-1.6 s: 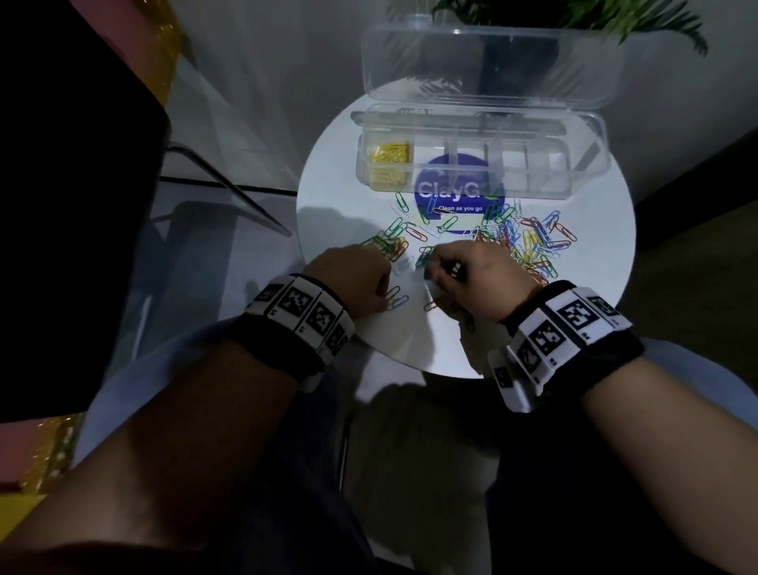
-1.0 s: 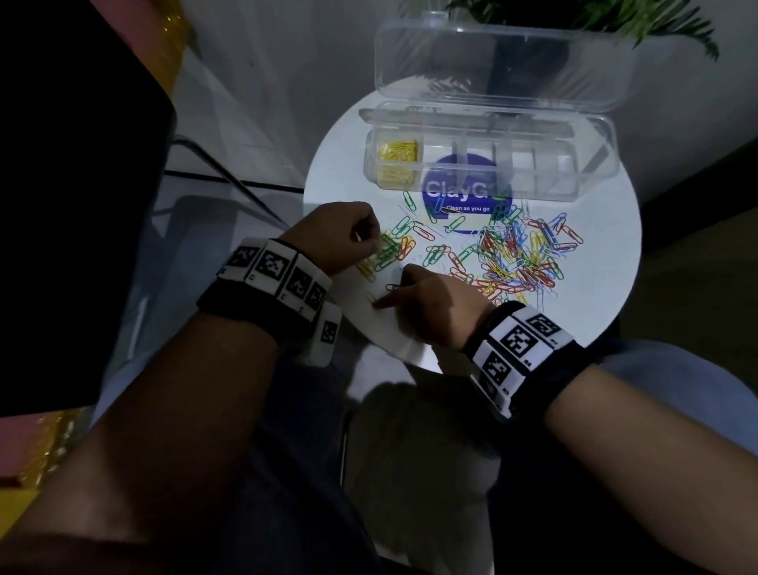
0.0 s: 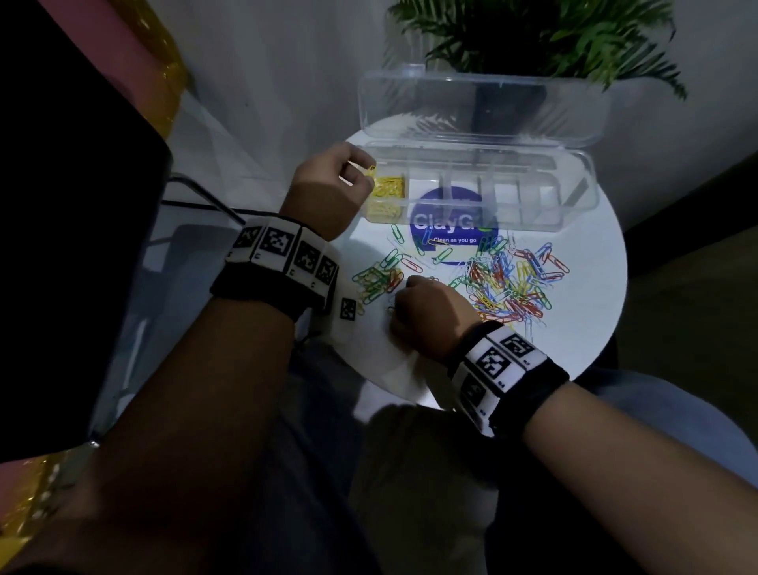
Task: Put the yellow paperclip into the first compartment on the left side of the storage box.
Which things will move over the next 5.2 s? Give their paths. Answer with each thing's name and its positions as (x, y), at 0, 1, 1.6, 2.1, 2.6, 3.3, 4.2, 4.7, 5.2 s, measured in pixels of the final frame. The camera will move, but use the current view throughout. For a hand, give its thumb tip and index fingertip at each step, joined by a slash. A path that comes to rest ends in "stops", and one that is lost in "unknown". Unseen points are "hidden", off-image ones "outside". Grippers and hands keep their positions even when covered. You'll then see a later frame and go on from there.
yellow paperclip: (356, 303) (356, 303) (356, 303) (356, 303) (362, 298) (350, 257) (347, 246) hidden hidden
left hand: (371, 179)/(379, 167) (358, 251)/(365, 249) (358, 293)/(363, 286) (347, 282)/(356, 278) (350, 298)/(357, 290) (342, 257)/(345, 252) (346, 245)/(346, 246) (383, 165)/(384, 144) (357, 261)/(359, 258)
right hand: (395, 311)/(402, 306) (393, 164)/(387, 169) (404, 296)/(389, 288) (423, 279)/(414, 278) (417, 282)/(419, 278) (398, 299)/(388, 291) (382, 277)/(385, 280) (429, 195)/(425, 200) (387, 169)/(381, 163)

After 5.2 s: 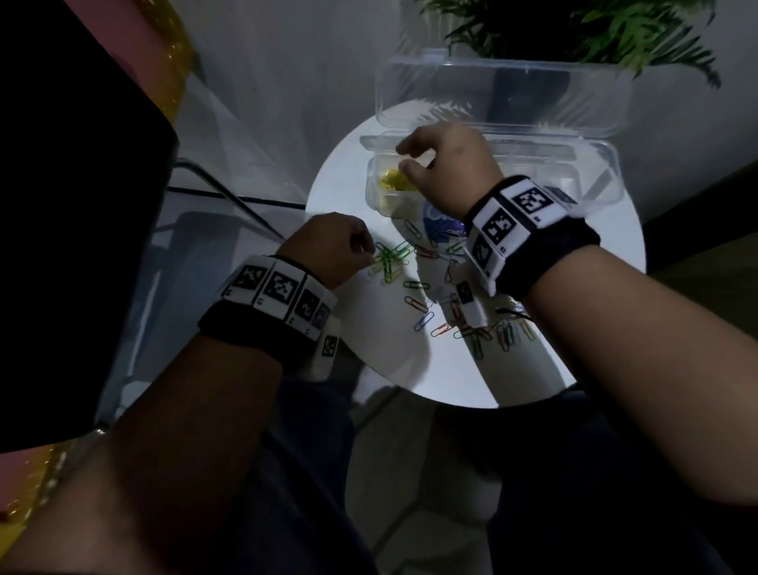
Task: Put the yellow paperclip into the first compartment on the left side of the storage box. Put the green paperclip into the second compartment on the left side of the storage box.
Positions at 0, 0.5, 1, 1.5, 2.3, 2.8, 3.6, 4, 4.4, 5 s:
yellow paperclip: hidden (378, 252) (378, 252) (378, 252) (381, 246) (406, 159) hidden hidden hidden hidden
left hand: (369, 251)/(372, 249) (369, 266)/(368, 262) (359, 255)/(361, 256) (371, 245)/(376, 243) (372, 241)/(373, 240) (400, 162)/(406, 155) (381, 192)/(388, 187) (456, 245)/(464, 243) (487, 288)/(501, 275) (498, 296)/(496, 289)
right hand: (404, 156)/(397, 150) (407, 268)/(408, 267) (418, 263)/(419, 266) (427, 265)/(415, 266) (413, 260)/(414, 258) (454, 271)/(458, 263) (449, 178)/(447, 177) (563, 270)/(558, 264) (517, 300)/(512, 262) (535, 275)/(543, 276)

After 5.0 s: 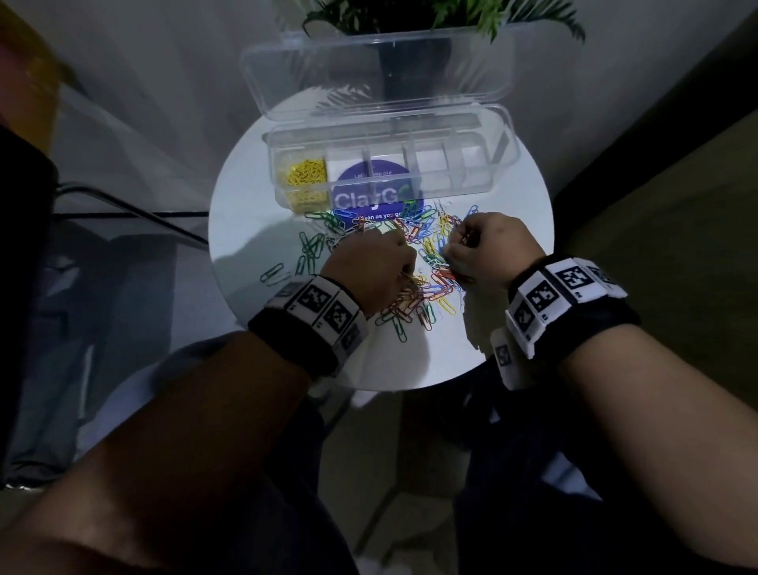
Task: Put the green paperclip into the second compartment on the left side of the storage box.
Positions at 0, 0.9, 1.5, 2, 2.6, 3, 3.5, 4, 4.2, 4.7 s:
yellow paperclip: (445, 305) (445, 305) (445, 305) (438, 288) (428, 267) (326, 162) hidden hidden hidden hidden
left hand: (413, 277)/(412, 270) (402, 253)/(408, 250) (386, 242)/(387, 230) (376, 228)/(370, 213) (289, 151)/(297, 141) (247, 165)/(260, 161) (289, 205)/(301, 204) (403, 273)/(411, 272) (403, 276)/(409, 267) (393, 267)/(394, 260)
right hand: (447, 250)/(454, 250) (438, 247)/(435, 247) (457, 291)/(445, 297) (444, 305)/(452, 306) (439, 270)/(443, 277) (340, 160)/(340, 167) (322, 133)/(317, 131) (435, 278)/(432, 276) (440, 274)/(431, 268) (446, 253)/(436, 244)

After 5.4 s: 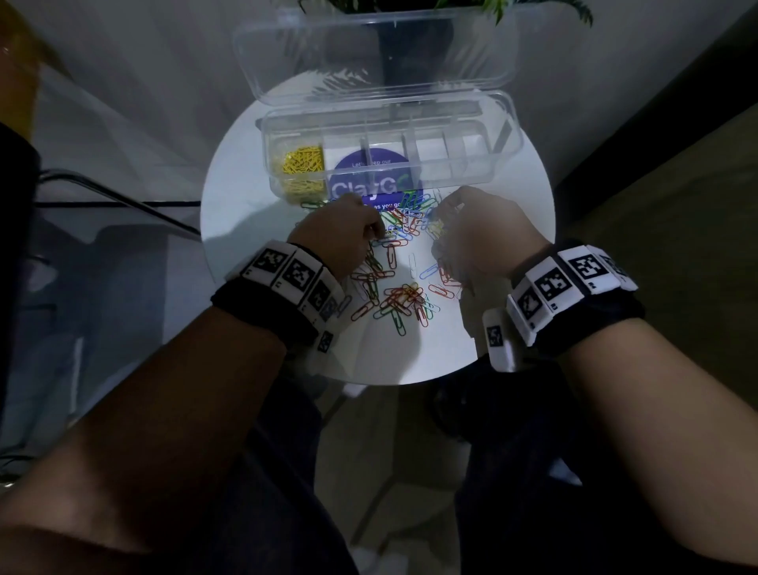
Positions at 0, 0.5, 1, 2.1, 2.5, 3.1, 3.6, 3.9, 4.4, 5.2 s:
yellow paperclip: (423, 253) (423, 253) (420, 265) (389, 238) (305, 141) hidden hidden hidden hidden hidden
left hand: (371, 227)/(385, 230) (398, 238)/(391, 229) (377, 227)/(372, 222) (286, 139)/(289, 135) (270, 158)/(279, 162) (357, 217)/(369, 223) (400, 242)/(414, 211) (397, 233)/(399, 212) (379, 253)/(382, 228) (365, 238)/(367, 229)
right hand: (452, 234)/(440, 219) (433, 261)/(429, 259) (426, 266)/(427, 263) (404, 248)/(405, 243) (326, 149)/(319, 137) (459, 202)/(458, 204) (447, 255)/(433, 237) (457, 246)/(447, 244) (438, 234)/(420, 224) (445, 272)/(443, 256)

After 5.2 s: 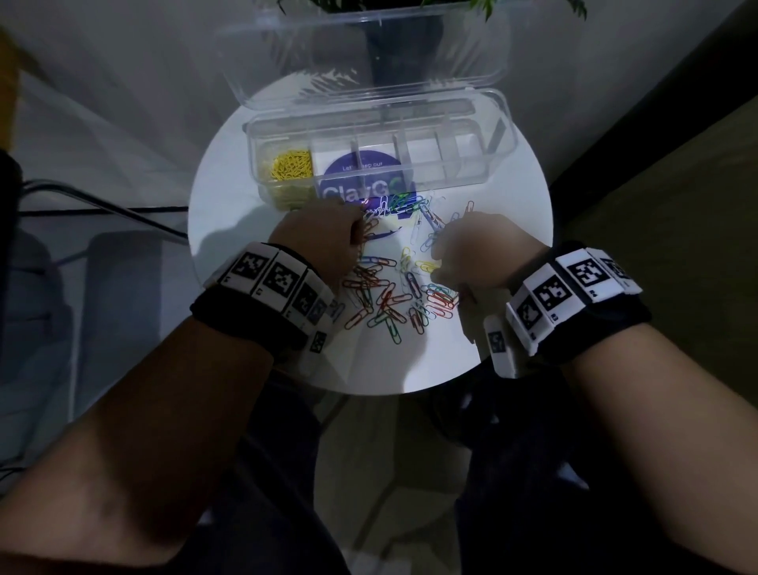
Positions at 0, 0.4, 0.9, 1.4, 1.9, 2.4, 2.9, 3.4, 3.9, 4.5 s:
yellow paperclip: (428, 266) (420, 268) (424, 255) (435, 218) (441, 222) (398, 165) (295, 133) hidden hidden hidden
yellow paperclip: (406, 257) (406, 257) (406, 257) (406, 257) (397, 263) (388, 268) hidden hidden hidden hidden
left hand: (358, 243)/(360, 234) (365, 249)/(367, 235) (358, 253)/(362, 236) (370, 234)/(369, 230) (390, 251)/(398, 242) (381, 267)/(381, 260) (346, 254)/(344, 250) (344, 263)/(342, 256) (366, 256)/(353, 255) (353, 238)/(348, 238)
right hand: (440, 277)/(438, 260) (431, 268)/(433, 268) (432, 258)/(429, 253) (444, 222)/(445, 225) (449, 227)/(450, 227) (406, 171)/(402, 171) (311, 128)/(305, 126) (342, 133)/(333, 133) (421, 243)/(416, 243) (436, 236)/(432, 236)

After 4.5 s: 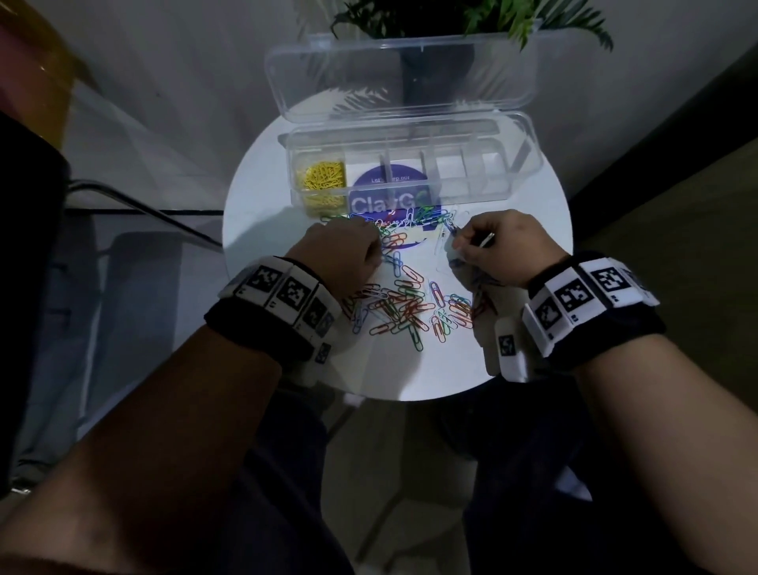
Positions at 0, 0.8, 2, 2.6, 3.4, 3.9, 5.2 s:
left hand: (381, 247)/(375, 247) (345, 206)/(358, 205) (361, 248)/(378, 229) (354, 245)/(360, 237) (356, 237)/(364, 228) (323, 257)/(333, 253) (335, 239)/(328, 236)
right hand: (460, 249)/(456, 248) (429, 232)/(410, 218) (415, 251)/(383, 212) (413, 248)/(392, 226) (452, 242)/(450, 245) (428, 266)/(414, 264) (459, 253)/(449, 256)

